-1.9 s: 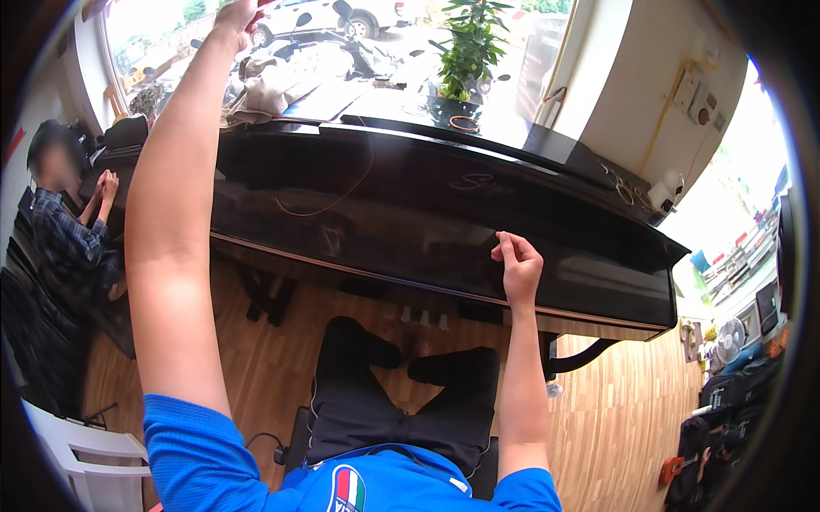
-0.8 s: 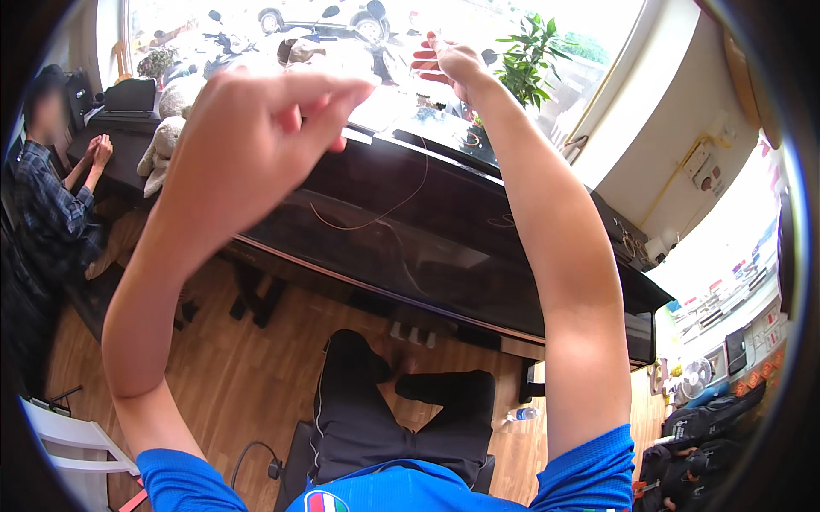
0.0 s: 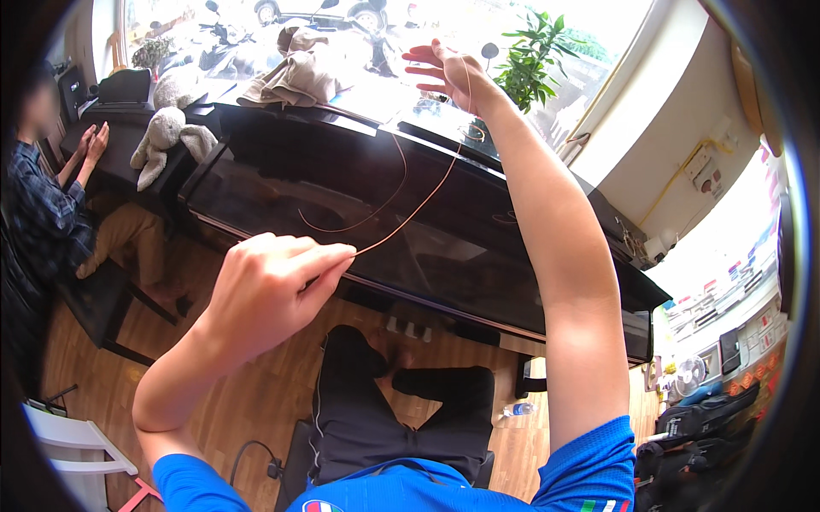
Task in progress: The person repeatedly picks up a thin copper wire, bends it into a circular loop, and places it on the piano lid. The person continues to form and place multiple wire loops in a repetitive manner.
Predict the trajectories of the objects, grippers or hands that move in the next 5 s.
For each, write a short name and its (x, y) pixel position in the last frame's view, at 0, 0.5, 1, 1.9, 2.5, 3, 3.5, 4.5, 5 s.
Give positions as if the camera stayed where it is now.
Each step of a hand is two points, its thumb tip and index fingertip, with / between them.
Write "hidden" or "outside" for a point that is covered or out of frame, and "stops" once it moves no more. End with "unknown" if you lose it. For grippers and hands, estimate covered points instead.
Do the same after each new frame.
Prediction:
thin copper wire: (448, 173) (468, 173) (597, 268) (485, 329) (517, 322) (508, 333) (524, 327) (546, 319) (512, 356)
left hand: (341, 263)/(351, 251) (366, 243)/(374, 235) (378, 350)/(388, 338) (459, 313)/(474, 301) (513, 324)/(520, 309) (497, 330)/(506, 325) (508, 334)/(513, 328) (512, 332)/(511, 335) (504, 348)/(507, 343)
right hand: (435, 42)/(410, 53) (444, 11)/(412, 19) (699, 104)/(662, 86) (537, 347)/(534, 339) (524, 342)/(502, 350) (524, 338)/(506, 346) (539, 301)/(530, 295) (603, 302)/(587, 285) (525, 364)/(510, 380)

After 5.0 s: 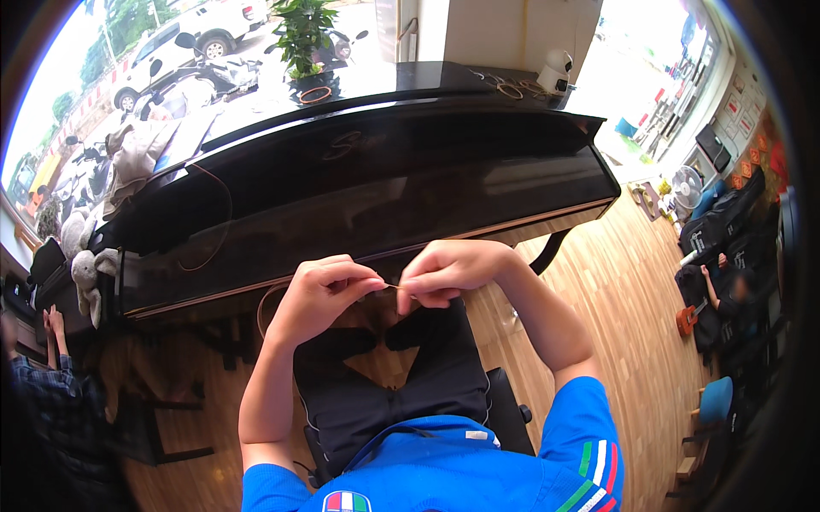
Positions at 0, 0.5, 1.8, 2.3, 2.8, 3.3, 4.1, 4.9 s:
thin copper wire: (391, 285) (412, 271) (365, 194) (370, 202) (368, 203) (362, 203) (360, 192) (372, 184)
left hand: (376, 282)/(377, 275) (402, 299)/(407, 290) (340, 181)/(352, 192) (350, 192)/(361, 208) (353, 190)/(363, 204) (339, 187)/(353, 200) (342, 186)/(358, 190) (348, 188)/(359, 186)
right hand: (406, 287)/(408, 310) (401, 232)/(387, 213) (392, 164)/(364, 190) (394, 173)/(375, 205) (376, 195)/(371, 193) (393, 174)/(383, 168) (369, 182)/(367, 173) (392, 176)/(382, 182)

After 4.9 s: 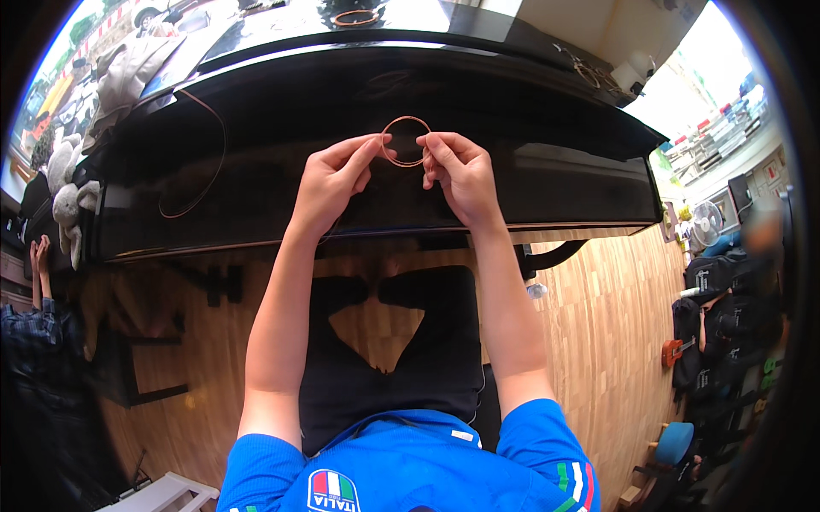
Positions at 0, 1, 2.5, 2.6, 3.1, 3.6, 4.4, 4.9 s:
thin copper wire: (406, 141) (412, 141) (399, 150) (397, 152) (359, 139) (377, 148) (374, 149) (391, 174)
left hand: (375, 141)/(389, 140) (335, 138)/(348, 126) (374, 147)/(380, 141) (374, 146)/(387, 146) (335, 131)/(354, 129) (353, 137)/(370, 135) (355, 135)/(368, 131) (389, 155)/(394, 152)
right hand: (435, 137)/(419, 141) (432, 141)/(419, 144) (422, 148)/(413, 149) (419, 150)/(410, 152) (402, 204)/(401, 195) (436, 131)/(430, 116) (409, 156)/(397, 149) (400, 159)/(398, 144)

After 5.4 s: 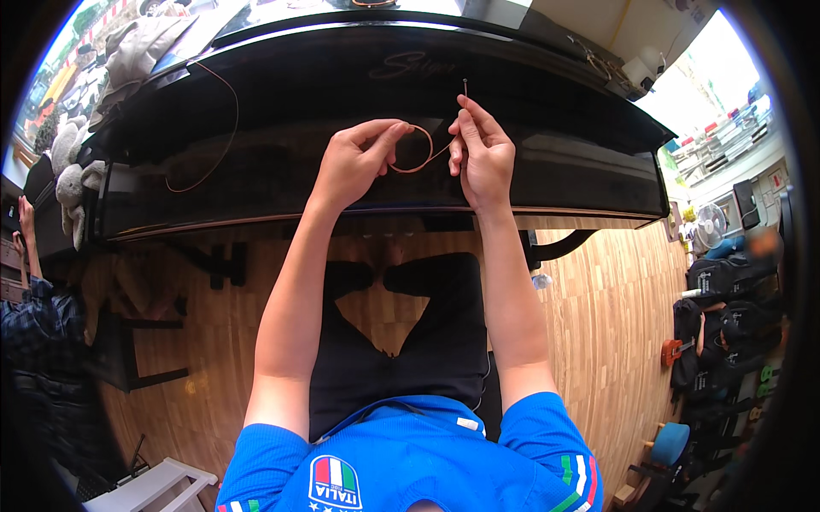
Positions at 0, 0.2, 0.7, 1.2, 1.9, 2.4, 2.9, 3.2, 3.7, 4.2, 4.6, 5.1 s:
thin copper wire: (410, 148) (397, 140) (400, 145) (408, 146) (414, 140) (410, 139) (415, 140) (401, 145) (398, 145) (409, 140) (409, 144) (407, 91)
left hand: (401, 128)/(409, 128) (388, 119)/(397, 118) (399, 127)/(399, 119) (395, 126)/(401, 122) (399, 135)/(403, 126) (400, 138)/(404, 114) (408, 147)/(413, 147) (398, 134)/(402, 123) (379, 116)/(380, 106) (400, 133)/(398, 117) (385, 127)/(395, 107) (383, 77)/(385, 72)
right hand: (463, 114)/(453, 101) (432, 130)/(421, 119) (413, 141)/(409, 128) (415, 139)/(414, 128) (455, 117)/(449, 106) (427, 132)/(416, 121) (427, 136)/(416, 122) (420, 139)/(407, 126) (418, 141)/(409, 128) (430, 133)/(418, 125) (426, 134)/(415, 128) (454, 115)/(435, 113)

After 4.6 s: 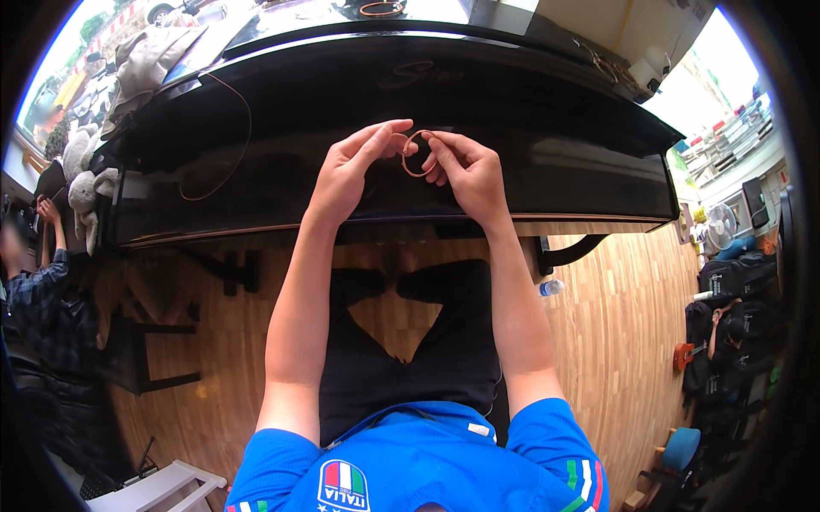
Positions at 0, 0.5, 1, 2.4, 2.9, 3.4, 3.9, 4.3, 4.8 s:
thin copper wire: (419, 152) (419, 99) hidden (439, 12) stops
thin copper wire: (245, 150) (245, 150) (245, 150) (204, 247) (278, 239) (298, 247) (384, 325) (419, 328) (426, 329)
left hand: (395, 136)/(405, 116) (392, 87)/(394, 82) outside (216, 100)/(231, 87) (315, 274)/(326, 258) (267, 270)/(273, 258) (370, 345)/(379, 337) (422, 358)/(418, 353) (423, 357)/(415, 352)
right hand: (436, 143)/(425, 136) (462, 123)/(444, 121) (457, 130)/(443, 126) (477, 132)/(463, 127) (424, 263)/(418, 279) (503, 253)/(495, 274) (518, 261)/(494, 272) (486, 238)/(467, 258) (505, 236)/(489, 235)

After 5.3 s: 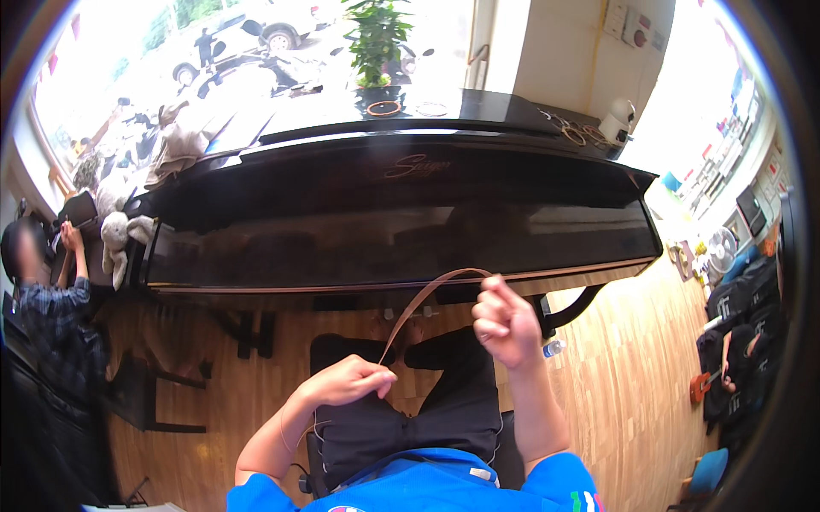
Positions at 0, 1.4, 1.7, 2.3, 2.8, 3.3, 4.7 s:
thin copper wire: (386, 352) (440, 376) (421, 366) (413, 370) (405, 352) (419, 283) (427, 319)
left hand: (390, 373)/(385, 390) (434, 399)/(428, 396) (411, 381)/(393, 381) (398, 381)/(380, 384) (379, 343)/(375, 340) (362, 258)/(364, 279) (417, 291)/(429, 289)
right hand: (499, 281)/(495, 291) (432, 320)/(424, 289) (433, 351)/(405, 330) (421, 358)/(413, 366) (427, 362)/(427, 382) (462, 288)/(441, 307) (450, 279)/(444, 311)

